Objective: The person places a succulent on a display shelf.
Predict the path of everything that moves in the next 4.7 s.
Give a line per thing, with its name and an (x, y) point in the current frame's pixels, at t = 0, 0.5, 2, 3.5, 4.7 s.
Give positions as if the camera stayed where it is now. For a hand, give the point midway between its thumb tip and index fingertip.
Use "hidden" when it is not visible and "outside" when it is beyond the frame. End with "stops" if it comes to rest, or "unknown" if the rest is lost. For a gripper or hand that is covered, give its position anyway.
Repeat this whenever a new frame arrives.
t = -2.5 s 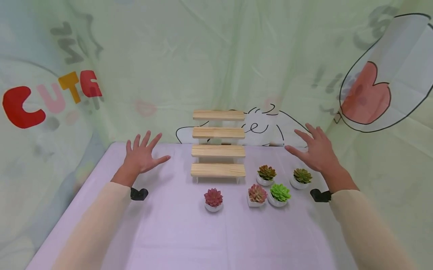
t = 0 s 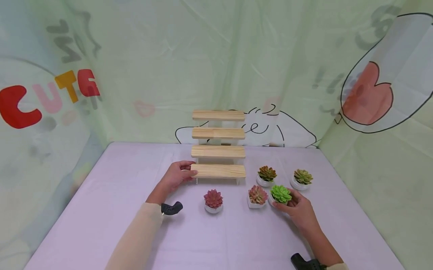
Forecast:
bright green succulent in round white pot: (280, 196) (280, 196) (276, 179) (232, 144) (210, 110)
right hand: (287, 195) (287, 195) (285, 179) (241, 145) (219, 113)

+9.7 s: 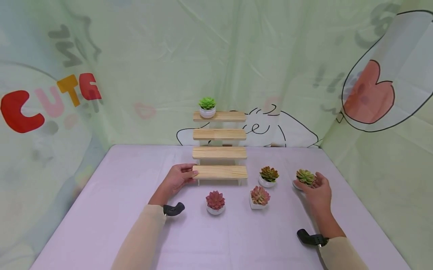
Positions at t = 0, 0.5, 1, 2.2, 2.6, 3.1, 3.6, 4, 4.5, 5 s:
olive green succulent in round white pot: (304, 179) (304, 179) (305, 179) (301, 178) (296, 170) (285, 158) (271, 148) (260, 141) (248, 131) (239, 124)
right hand: (317, 175) (313, 178) (313, 178) (310, 176) (305, 168) (293, 157) (281, 147) (269, 141) (256, 131) (248, 124)

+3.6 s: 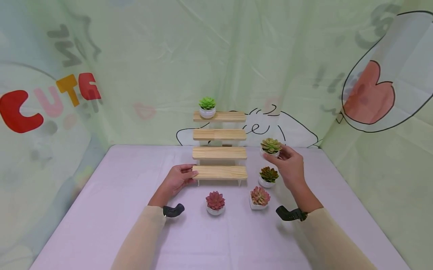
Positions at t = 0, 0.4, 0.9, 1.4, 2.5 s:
olive green succulent in round white pot: (271, 149) (260, 141) (248, 131) (239, 124) (231, 108)
right hand: (281, 148) (269, 141) (256, 131) (248, 124) (241, 108)

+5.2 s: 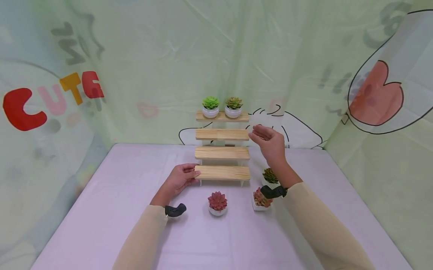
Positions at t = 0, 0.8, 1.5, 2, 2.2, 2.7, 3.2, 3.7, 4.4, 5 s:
brownish-green succulent in round white pot: (271, 177) (271, 177) (271, 177) (271, 177) (272, 178) (271, 178) (274, 177) (275, 173) (265, 161) (248, 150)
right hand: (262, 129) (284, 160) (282, 175) (280, 178) (280, 178) (280, 178) (283, 178) (284, 173) (275, 161) (258, 150)

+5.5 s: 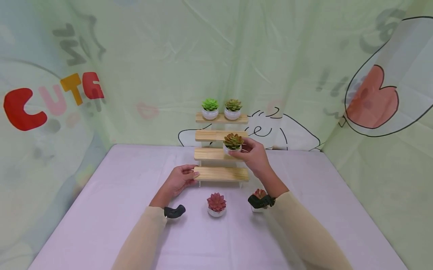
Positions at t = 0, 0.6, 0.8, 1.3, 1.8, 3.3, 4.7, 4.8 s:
brownish-green succulent in round white pot: (233, 143) (218, 133) (216, 131) (211, 129) stops
right hand: (242, 145) (228, 135) (225, 132) (221, 130) (220, 129) (245, 147) (269, 196) (270, 198)

